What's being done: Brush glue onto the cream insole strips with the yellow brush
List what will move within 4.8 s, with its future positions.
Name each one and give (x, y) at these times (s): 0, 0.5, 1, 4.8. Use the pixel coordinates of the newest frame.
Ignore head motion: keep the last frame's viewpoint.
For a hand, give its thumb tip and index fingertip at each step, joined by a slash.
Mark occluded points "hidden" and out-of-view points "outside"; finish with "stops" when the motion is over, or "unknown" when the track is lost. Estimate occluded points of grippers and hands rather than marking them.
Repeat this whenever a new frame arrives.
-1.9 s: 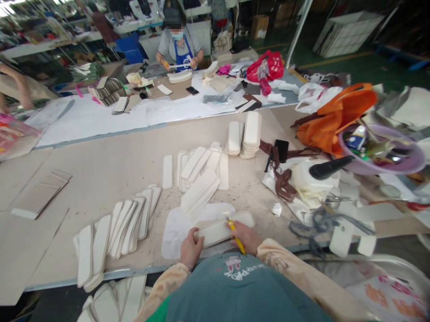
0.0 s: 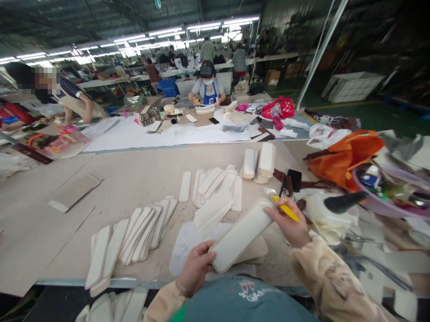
yellow glue brush: (287, 209) (282, 206) (281, 203) (355, 248)
cream insole strip: (242, 235) (240, 236) (244, 230) (184, 187)
beige rounded backing strip: (250, 250) (250, 250) (250, 250) (234, 251)
left hand: (217, 252)/(220, 246) (219, 256)/(223, 254) (222, 260)/(225, 253) (211, 254)/(207, 249)
right hand: (268, 208)/(280, 206) (262, 205)/(272, 203) (262, 202)/(272, 201) (346, 242)/(341, 239)

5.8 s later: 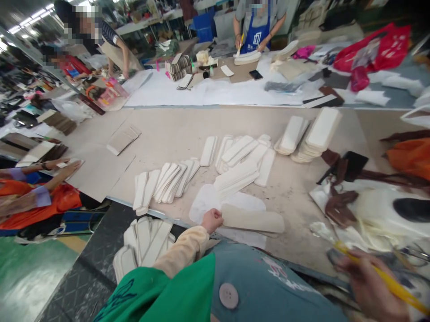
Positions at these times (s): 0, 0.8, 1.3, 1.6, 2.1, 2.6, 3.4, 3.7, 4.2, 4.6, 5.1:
yellow glue brush: (376, 273) (244, 221) (275, 230) (304, 239) (252, 226) (258, 231) (297, 242) (293, 242) (268, 231) (263, 228) (254, 228)
right hand: (346, 257)/(338, 251) (236, 218)/(235, 220) (265, 223)/(263, 225) (290, 228)/(290, 229) (245, 223)/(242, 224) (248, 226)/(246, 229) (284, 233)/(282, 232) (283, 233)/(280, 234) (259, 226)/(256, 225) (256, 224)/(253, 222) (247, 224)/(244, 223)

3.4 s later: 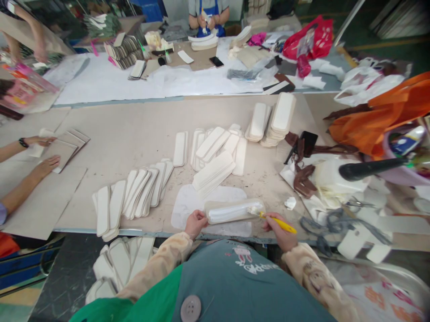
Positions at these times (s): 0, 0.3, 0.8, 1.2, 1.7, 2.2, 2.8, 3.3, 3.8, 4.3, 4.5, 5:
yellow glue brush: (278, 223) (275, 223) (253, 220) (247, 218) (239, 221) (246, 219) (286, 221) (283, 226) (261, 226) (290, 230) (293, 231) (300, 232)
left hand: (208, 220)/(203, 217) (208, 220)/(203, 217) (208, 220)/(204, 217) (209, 220)/(204, 217) (210, 220)/(204, 217) (210, 220)/(204, 217) (209, 220)/(204, 217) (208, 220)/(203, 217) (207, 220)/(203, 216) (198, 198)/(196, 196) (201, 181)/(198, 174) (200, 177)/(198, 174)
right hand: (267, 218)/(264, 217) (266, 218)/(263, 218) (244, 217)/(241, 217) (241, 216)/(238, 215) (232, 219)/(230, 219) (238, 217)/(236, 217) (276, 214)/(274, 213) (273, 222)/(271, 220) (255, 222)/(251, 221) (279, 223)/(277, 219) (282, 223)/(280, 219) (289, 223)/(286, 220)

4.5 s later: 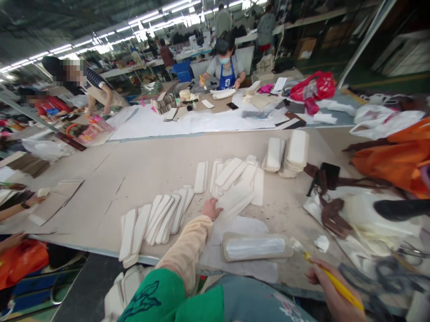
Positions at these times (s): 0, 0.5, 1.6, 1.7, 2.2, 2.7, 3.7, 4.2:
yellow glue brush: (331, 279) (340, 281) (306, 249) (302, 251) (290, 250) (294, 250) stops
cream insole strip: (234, 199) (232, 198) (265, 247) (262, 247) (254, 248) (255, 247) stops
left hand: (220, 209)/(217, 202) (219, 204)/(217, 201) (236, 246)/(236, 240) (231, 246)/(231, 240) (225, 245)/(225, 240) stops
right hand: (315, 266)/(312, 261) (323, 267)/(319, 263) (290, 247)/(299, 243) (284, 248)/(292, 245) (280, 248)/(283, 248) (282, 247)/(285, 246) (285, 245)/(287, 245) (283, 245)/(288, 240)

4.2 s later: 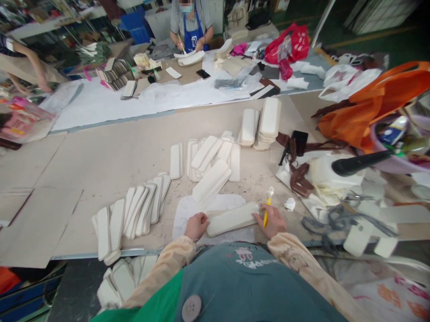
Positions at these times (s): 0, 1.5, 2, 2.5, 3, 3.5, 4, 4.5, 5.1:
yellow glue brush: (267, 213) (266, 211) (265, 211) (243, 228) (274, 226) (263, 210) (265, 190) (262, 186) (268, 199)
beige rounded backing strip: (233, 220) (233, 220) (233, 220) (233, 220) (236, 220) (230, 217) (238, 202) (237, 202) (213, 189)
cream insole strip: (232, 218) (234, 220) (233, 220) (227, 222) (235, 219) (229, 214) (236, 198) (236, 198) (213, 188)
left hand: (207, 223)/(206, 222) (208, 229)/(207, 220) (208, 227)/(207, 220) (207, 227)/(207, 220) (209, 226)/(208, 218) (230, 200)/(221, 177) (233, 190)/(231, 173) (231, 181)/(228, 171) (185, 170)/(181, 162)
right hand: (257, 213)/(261, 209) (257, 212)/(260, 206) (257, 211)/(259, 205) (240, 230)/(238, 228) (268, 225)/(266, 223) (243, 216)/(252, 206) (241, 194)/(255, 184) (238, 189)/(252, 178) (248, 204)/(259, 194)

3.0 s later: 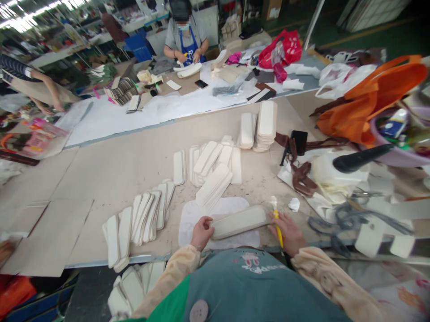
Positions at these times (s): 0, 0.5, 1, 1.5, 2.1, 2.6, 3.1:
yellow glue brush: (278, 227) (263, 210) (262, 190) (258, 187) (266, 199) (267, 201) (264, 203)
beige rounded backing strip: (239, 223) (231, 223) (235, 211) (234, 209) (211, 196) (211, 202) (207, 205)
cream insole strip: (239, 222) (229, 217) (234, 203) (234, 202) (212, 193) (213, 199) (209, 202)
left hand: (213, 230)/(212, 221) (228, 201)/(219, 180) (228, 191)/(227, 175) (226, 183)/(224, 174) (185, 175)/(182, 168) (185, 181)/(180, 173) (192, 194)/(192, 184)
right hand: (272, 227)/(270, 225) (243, 217)/(252, 206) (238, 195)/(252, 185) (235, 191)/(249, 180) (247, 204)/(258, 195) (246, 206)/(257, 196) (244, 208)/(254, 198)

